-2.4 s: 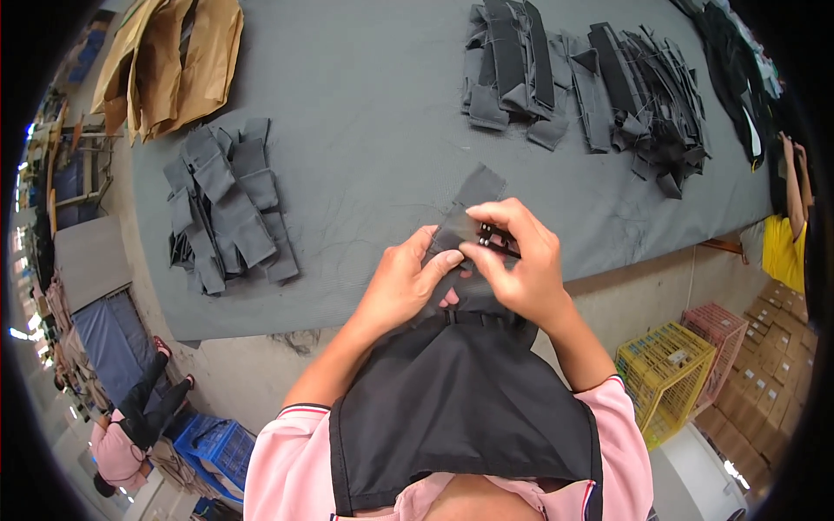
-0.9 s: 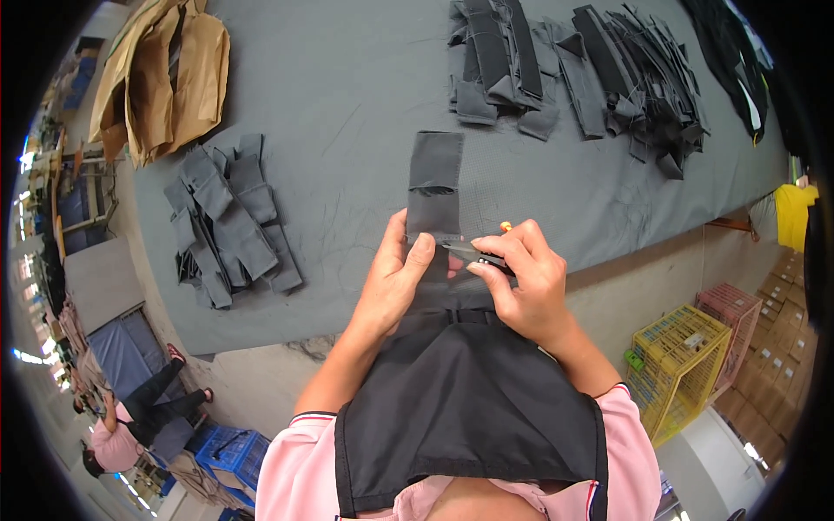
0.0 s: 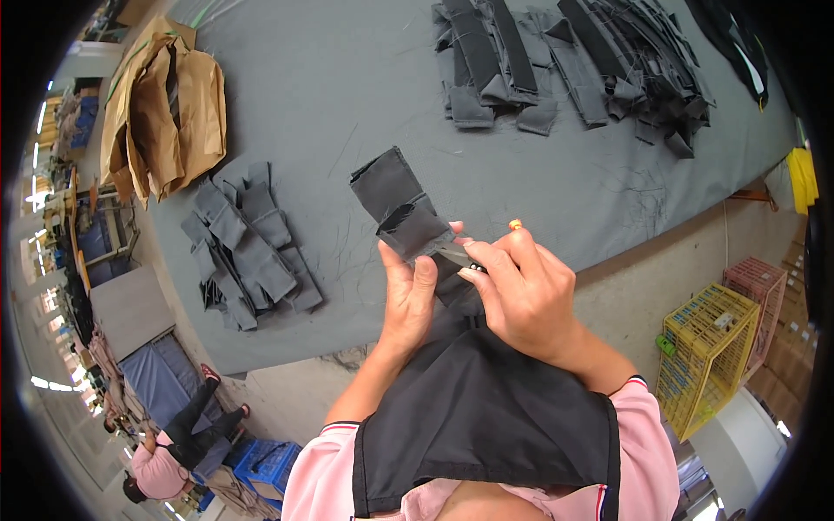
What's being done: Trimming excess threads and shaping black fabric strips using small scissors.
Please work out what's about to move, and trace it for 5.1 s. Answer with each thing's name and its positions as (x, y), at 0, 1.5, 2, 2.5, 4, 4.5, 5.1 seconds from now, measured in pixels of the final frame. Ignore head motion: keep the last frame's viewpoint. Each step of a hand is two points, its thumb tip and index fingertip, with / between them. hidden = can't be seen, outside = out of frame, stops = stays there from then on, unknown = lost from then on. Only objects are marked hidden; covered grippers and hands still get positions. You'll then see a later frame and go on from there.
small black thread snips: (467, 262) (497, 223) (493, 226) (491, 226) (493, 237) (475, 235) (472, 230)
dark gray fabric strip with loops: (420, 232) (435, 234) (440, 235) (436, 235) (446, 241) (463, 243) (465, 243)
left hand: (425, 254)/(423, 221) (438, 256)/(440, 231) (441, 259)/(443, 232) (436, 259)/(447, 238) (446, 267)/(447, 230) (461, 277)/(451, 222) (463, 275)/(455, 224)
right hand: (473, 273)/(476, 248) (489, 229)/(497, 205) (495, 234)/(502, 213) (491, 230)/(491, 217) (491, 238)/(498, 219) (482, 243)/(480, 218) (482, 237)/(477, 214)

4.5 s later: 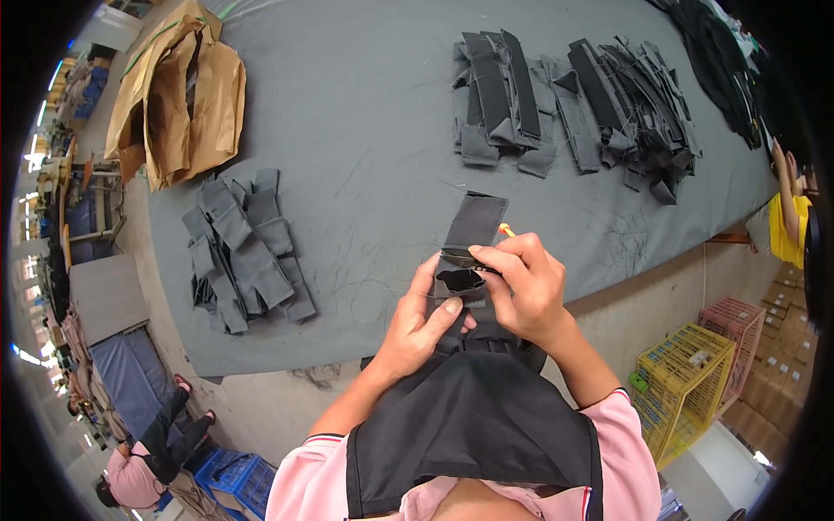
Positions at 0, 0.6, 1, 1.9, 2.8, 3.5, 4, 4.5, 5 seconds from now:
small black thread snips: (474, 263) (472, 258) (475, 259) (478, 306) (462, 310) (446, 313) (481, 304) (445, 350) (468, 296)
dark gray fabric strip with loops: (460, 270) (462, 270) (469, 273) (406, 242) (401, 240) stops
left hand: (457, 300)/(450, 250) (459, 299)/(453, 252) (458, 301)/(452, 254) (384, 207)/(402, 208) (373, 203)/(399, 202) (377, 206)/(400, 205) stops
right hand: (479, 271)/(482, 248) (479, 265)/(479, 244) (489, 263)/(485, 245) (473, 313)/(476, 297) (466, 315)/(462, 300) (448, 320)/(449, 304) (458, 307)/(461, 284) (452, 339)/(438, 319) (463, 303)/(464, 283)

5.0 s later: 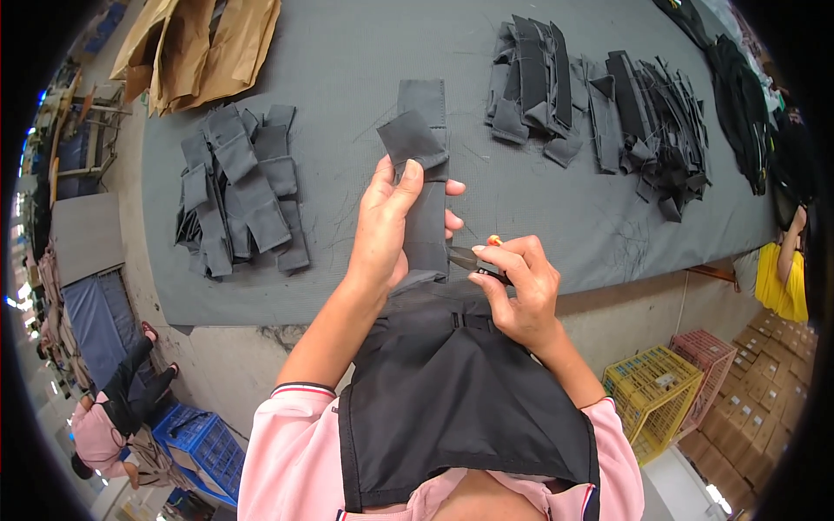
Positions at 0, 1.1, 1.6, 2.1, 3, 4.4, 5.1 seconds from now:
small black thread snips: (482, 266) (463, 267) (450, 275) (489, 236) (501, 256) (475, 245) (510, 285)
dark gray fabric strip with loops: (422, 190) (438, 190) (443, 199) (459, 212) (432, 251) (445, 254) (428, 241)
left hand: (414, 156)/(425, 159) (424, 171)/(439, 167) (430, 188)/(446, 169) (452, 246)/(433, 183) (446, 249)/(433, 228) (463, 271)/(442, 246) (442, 208)/(425, 215)
right hand: (474, 273)/(482, 250) (465, 277)/(470, 258) (459, 288)/(463, 270) (483, 235)/(479, 207) (487, 257)/(501, 233) (467, 255)/(480, 235) (481, 287)/(498, 260)

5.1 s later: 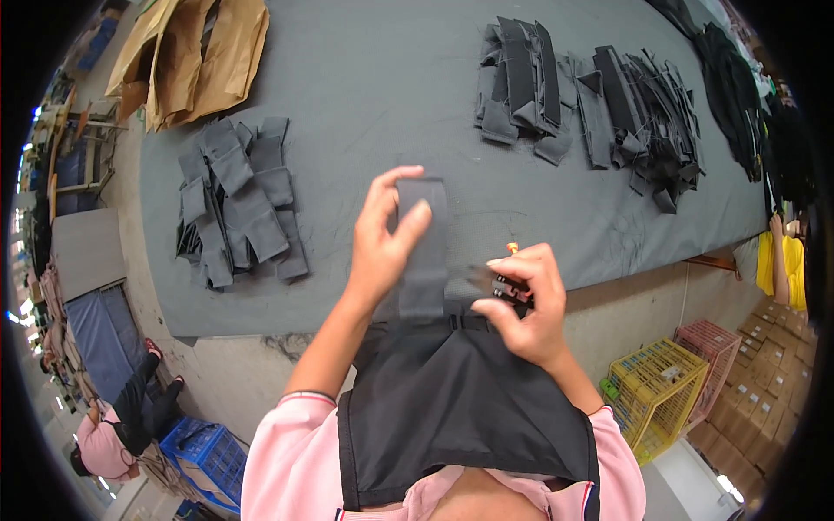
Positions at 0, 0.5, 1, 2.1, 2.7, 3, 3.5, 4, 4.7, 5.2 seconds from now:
small black thread snips: (504, 285) (507, 241) (493, 230) (495, 246) (470, 239) (501, 237) (487, 208) (502, 265) (514, 266) (492, 265)
dark gray fabric strip with loops: (422, 245) (433, 221) (436, 223) (436, 229) (428, 216) (438, 224) (454, 248) (439, 249) stops
left hand: (434, 212)/(417, 219) (401, 187)/(410, 192) (440, 244)/(431, 243) (447, 240)/(435, 249) (451, 245)/(434, 245) (450, 234)/(424, 246) (440, 232)/(442, 251) (439, 212)/(416, 240) (433, 205)/(429, 225) (434, 212)/(436, 225)
right hand: (475, 288)/(491, 261) (473, 241)/(482, 240) (462, 235)/(471, 230) (491, 256)/(503, 236) (468, 248)/(478, 226) (483, 244)/(495, 216) (459, 206)/(471, 215) (475, 273)/(491, 240) (496, 270)/(509, 249) (479, 272)/(488, 252)

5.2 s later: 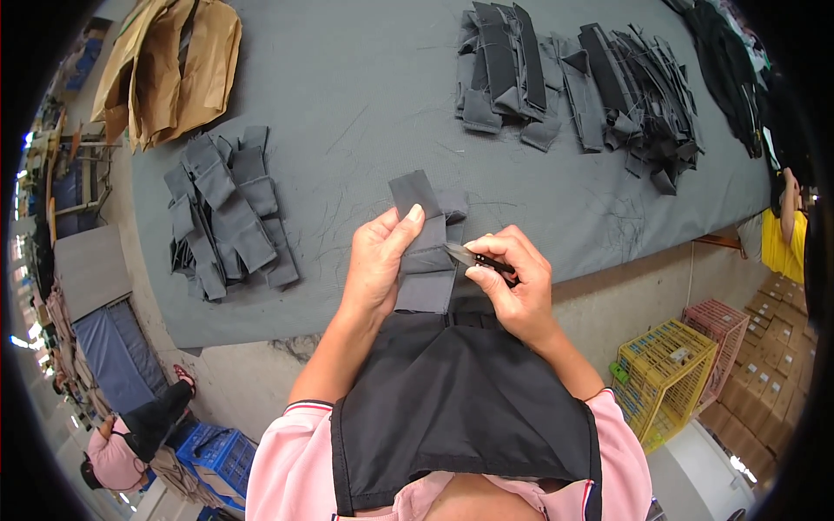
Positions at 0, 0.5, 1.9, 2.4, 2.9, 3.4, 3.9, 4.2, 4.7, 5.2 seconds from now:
small black thread snips: (480, 260) (482, 262) (463, 278) (453, 276) (483, 285) (561, 92) (547, 70) (498, 177) (470, 204) (483, 184)
dark gray fabric strip with loops: (426, 242) (431, 243) (443, 252) (445, 251) (433, 256) (202, 209) stops
dark gray fabric strip with black band: (532, 60) (532, 60) (532, 60) (532, 60) (532, 60) (532, 60) (521, 47) (455, 151) (443, 165) (455, 192)
left hand: (418, 209)/(421, 223) (419, 211)/(414, 228) (428, 214)/(401, 251) (432, 218)/(408, 254) (396, 224)/(388, 243) (165, 247)/(195, 243) (349, 178)/(338, 143) (457, 173)/(432, 125) (441, 189)/(422, 142) (441, 208)/(441, 184)
right hand: (468, 268)/(475, 247) (479, 273)/(488, 253) (466, 285)/(473, 268) (462, 285)/(468, 272) (474, 283)/(484, 268) (539, 86)/(546, 75) (517, 81)/(533, 57) (458, 192)/(461, 147) (455, 206)/(466, 160) (480, 196)/(468, 164)

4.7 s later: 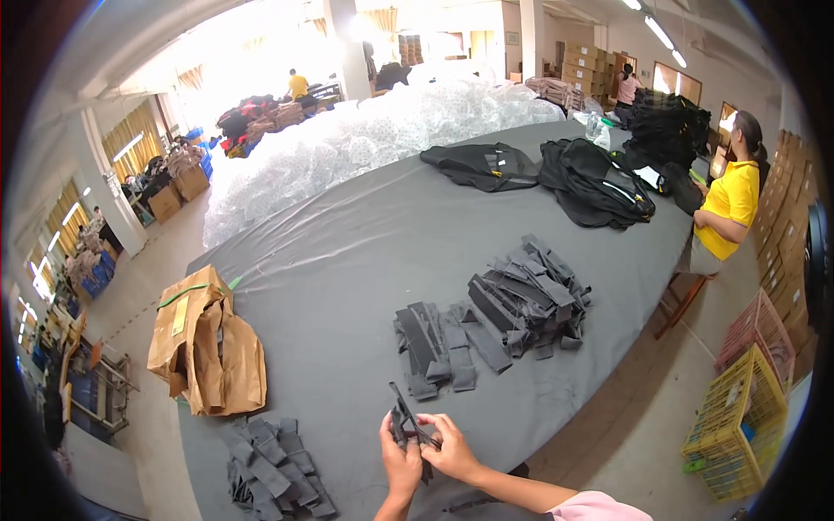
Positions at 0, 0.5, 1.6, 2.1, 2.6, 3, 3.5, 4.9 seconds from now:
small black thread snips: (431, 440) (440, 426) (438, 441) (432, 445) (425, 462) (422, 460) (420, 470) (422, 475)
dark gray fabric strip with black band: (408, 425) (424, 437) (422, 461) (420, 473) (416, 477) (417, 478) (415, 478) (403, 493)
left hand: (412, 438)/(392, 415) (418, 449)/(414, 436) (399, 448)/(407, 452) (398, 440)/(415, 453) (392, 442)/(405, 454) (391, 443)/(403, 456) (391, 443)/(402, 457) (398, 451)/(414, 467)
right hand: (423, 444)/(419, 417) (442, 434)/(426, 418) (435, 458)/(423, 453) (413, 456)/(414, 449) (435, 467)/(424, 451) (432, 465)/(423, 452) (431, 474)/(419, 460) (435, 475)/(426, 464)

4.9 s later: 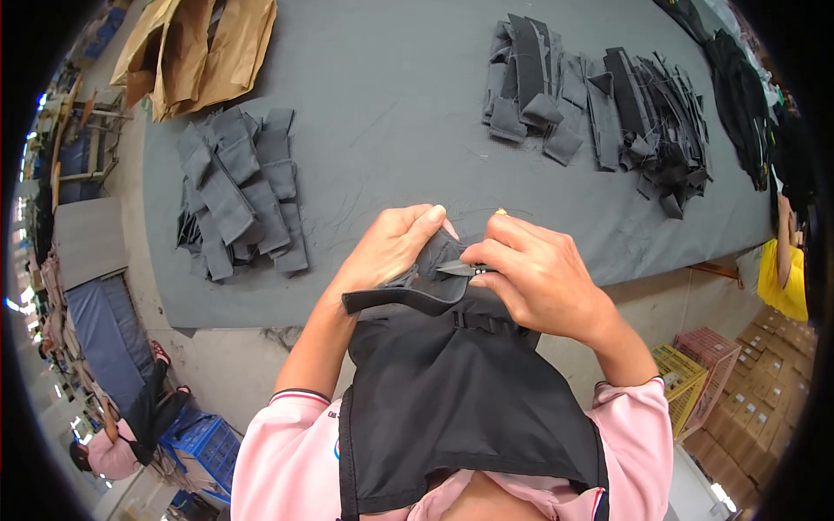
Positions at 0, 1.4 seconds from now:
small black thread snips: (468, 270) (451, 281)
dark gray fabric strip with black band: (420, 280) (419, 300)
left hand: (442, 206)/(450, 241) (453, 233)/(457, 266)
right hand: (484, 277)/(485, 256) (469, 291)/(459, 270)

